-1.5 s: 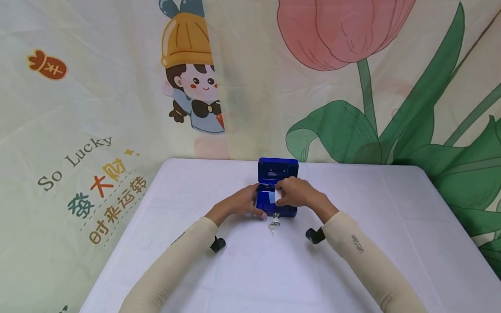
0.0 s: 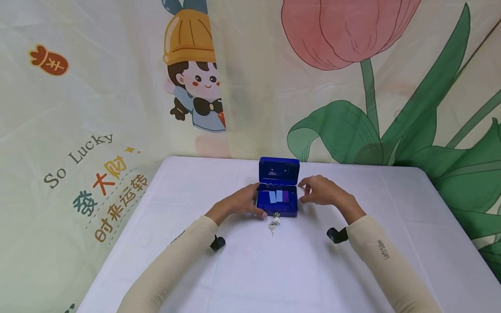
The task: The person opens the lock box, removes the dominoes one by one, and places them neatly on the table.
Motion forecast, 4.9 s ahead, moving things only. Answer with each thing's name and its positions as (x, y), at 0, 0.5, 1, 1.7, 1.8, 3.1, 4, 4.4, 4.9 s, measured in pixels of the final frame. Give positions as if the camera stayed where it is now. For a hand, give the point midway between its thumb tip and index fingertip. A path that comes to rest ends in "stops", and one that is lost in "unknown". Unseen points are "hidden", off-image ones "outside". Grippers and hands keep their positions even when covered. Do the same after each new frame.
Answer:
white domino: (301, 193) (305, 198) (306, 202) (306, 203) (306, 203) (306, 206) (306, 206) (306, 206) hidden
right hand: (285, 194) (290, 198) (290, 203) (289, 204) (290, 204) (290, 201) (271, 195) (263, 197) (259, 199)

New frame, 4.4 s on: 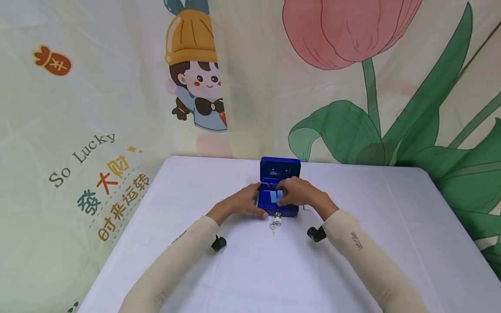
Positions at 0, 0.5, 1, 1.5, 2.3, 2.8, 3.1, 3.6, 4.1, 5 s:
light blue domino: (273, 197) (273, 197) (273, 197) (270, 199) (263, 198) (262, 198) (262, 198) (261, 198) (261, 199) (267, 198)
right hand: (264, 197) (261, 199) (259, 200) (256, 200) (249, 200) (249, 200) (249, 199) (248, 199) (249, 200) (253, 200)

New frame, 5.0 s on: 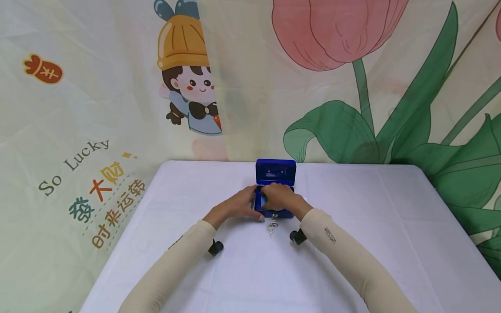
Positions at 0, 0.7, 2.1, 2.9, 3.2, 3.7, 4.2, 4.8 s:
light blue domino: (263, 199) (265, 199) (274, 197) (280, 197) (283, 197) (287, 197) (291, 197) (296, 196)
right hand: (249, 202) (250, 201) (258, 199) (265, 200) (267, 199) (272, 198) (276, 198) (281, 198)

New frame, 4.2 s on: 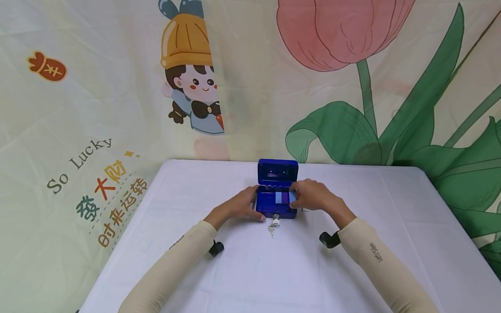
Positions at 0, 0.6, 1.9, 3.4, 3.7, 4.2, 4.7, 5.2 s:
light blue domino: (293, 197) (298, 197) (309, 198) (313, 203) stops
right hand: (277, 198) (283, 198) (293, 200) (298, 204) stops

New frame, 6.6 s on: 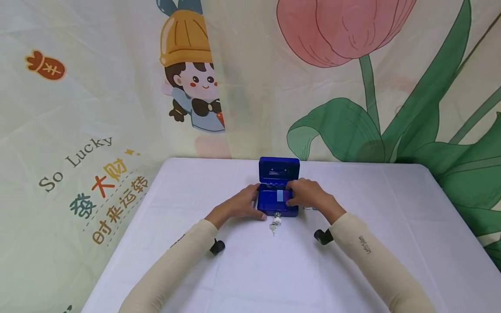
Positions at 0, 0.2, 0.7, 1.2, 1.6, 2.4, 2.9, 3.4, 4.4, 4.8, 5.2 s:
light blue domino: (279, 196) (279, 196) (277, 196) (274, 195) (270, 196) (264, 197) (262, 199) stops
right hand: (273, 197) (272, 198) (267, 198) (263, 198) (258, 199) (254, 200) stops

